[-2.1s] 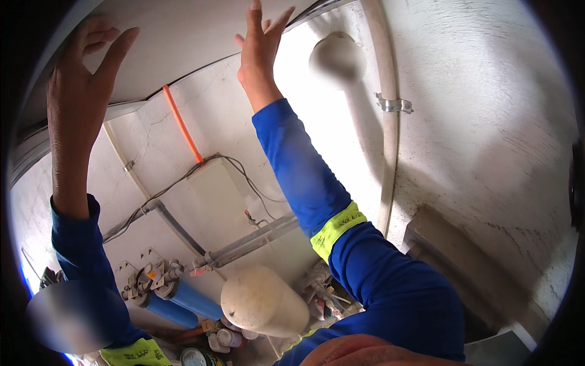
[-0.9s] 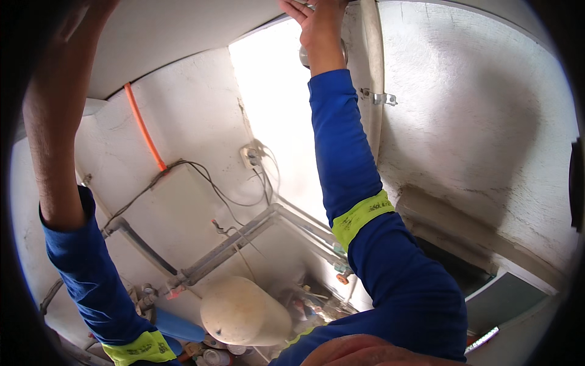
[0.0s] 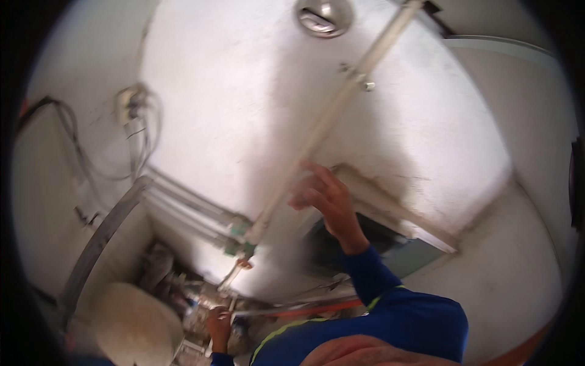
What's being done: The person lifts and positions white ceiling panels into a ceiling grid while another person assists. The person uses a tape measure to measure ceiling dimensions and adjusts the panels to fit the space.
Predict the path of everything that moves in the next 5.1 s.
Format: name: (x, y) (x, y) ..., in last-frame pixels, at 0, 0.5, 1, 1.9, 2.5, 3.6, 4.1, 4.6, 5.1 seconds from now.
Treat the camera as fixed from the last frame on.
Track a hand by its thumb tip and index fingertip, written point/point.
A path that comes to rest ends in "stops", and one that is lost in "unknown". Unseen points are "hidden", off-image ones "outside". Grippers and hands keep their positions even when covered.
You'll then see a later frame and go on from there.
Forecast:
left hand: (229, 313)/(223, 308) outside outside unknown
right hand: (300, 190)/(298, 164) (252, 280)/(241, 266) (268, 330)/(266, 323) (182, 359)/(159, 349) outside (191, 352)/(179, 350) unknown

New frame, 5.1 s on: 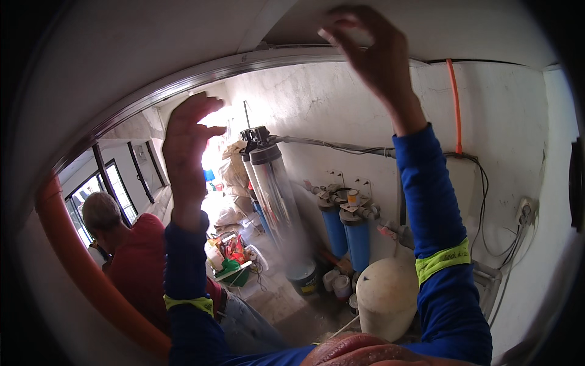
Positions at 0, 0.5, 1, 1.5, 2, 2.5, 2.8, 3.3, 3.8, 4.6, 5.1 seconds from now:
white ceiling panel: (425, 26) (410, 25) (404, 19) (410, 27) (428, 27) (408, 24) (406, 25) (387, 25) (406, 6) outside (439, 26)
left hand: (208, 122)/(207, 93) (379, 79)/(317, 13) (391, 62)/(319, 4) (398, 50)/outside (405, 49)/outside (396, 68)/(322, 11) (400, 123)/(363, 52) (359, 103)/(339, 37) (383, 52)/outside (414, 67)/(361, 10) (388, 42)/(393, 39)

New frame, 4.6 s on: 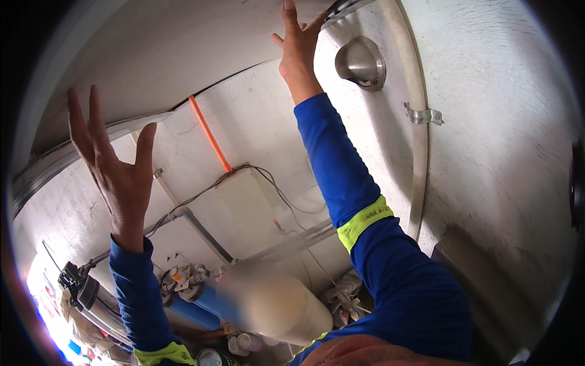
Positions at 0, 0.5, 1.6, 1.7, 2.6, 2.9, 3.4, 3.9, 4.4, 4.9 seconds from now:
white ceiling panel: (169, 46) (168, 81) (157, 91) (157, 90) (167, 93) (167, 99) (156, 111) (169, 91) (179, 82) (170, 90)
left hand: (154, 119)/(103, 82) (129, 106)/(136, 102) (117, 95)/(127, 93) (116, 95)/(126, 94) (121, 78)/(119, 74) (130, 86)/(123, 74) (136, 61)/(111, 57) (141, 53)/(119, 46) (143, 42)/(110, 51) (137, 52)/(93, 58)
right hand: (286, 6)/(325, 10) (283, 27)/(334, 6) (243, 34)/(261, 40) (241, 35)/(260, 41) (214, 57)/(240, 53) (205, 60)/(220, 62) (203, 48)/(223, 57) (218, 44)/(230, 51) (244, 38)/(255, 41) (243, 37)/(249, 42)

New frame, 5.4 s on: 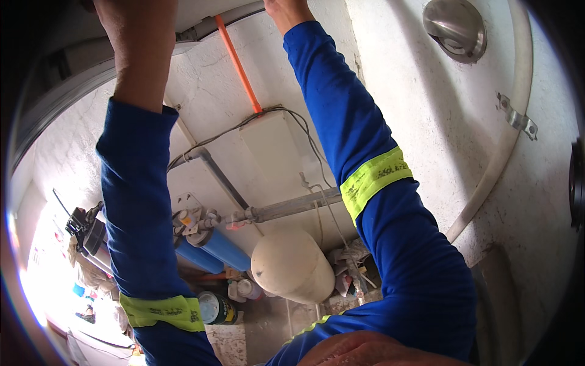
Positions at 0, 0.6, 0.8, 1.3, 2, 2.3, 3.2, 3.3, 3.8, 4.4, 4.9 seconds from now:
white ceiling panel: (194, 9) (198, 6) outside outside (160, 10) (158, 9) (166, 18) (167, 21) (168, 20) (173, 5) (168, 4)

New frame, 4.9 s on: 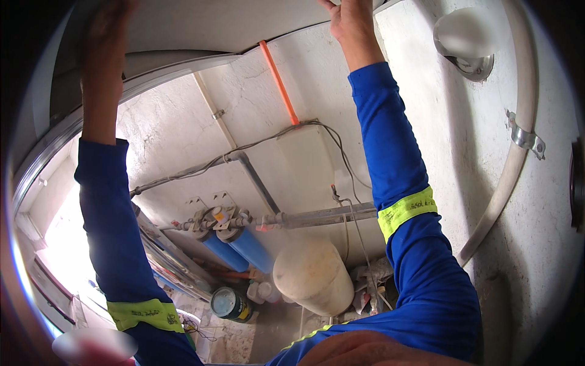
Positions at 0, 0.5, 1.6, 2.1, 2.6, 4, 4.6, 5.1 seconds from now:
white ceiling panel: (210, 22) outside outside outside (286, 7) hidden hidden (288, 37)
left hand: (121, 16)/(124, 4) (152, 12)/(93, 4) (192, 13)/(108, 6) (252, 19)/outside (511, 60)/(484, 13) outside outside outside

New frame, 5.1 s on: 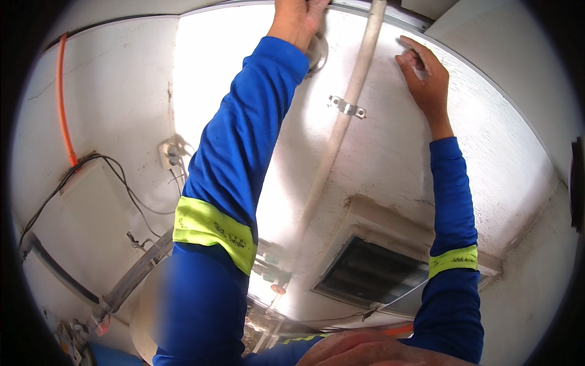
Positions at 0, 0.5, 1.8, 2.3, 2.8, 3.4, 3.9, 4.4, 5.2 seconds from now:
white ceiling panel: (146, 6) outside hidden hidden hidden hidden hidden hidden hidden
right hand: (397, 59)/(402, 39) (396, 55)/(399, 38) outside outside (182, 18)/(187, 8) (246, 324)/(246, 321) (244, 344)/(234, 348) (275, 332)/(277, 326) outside

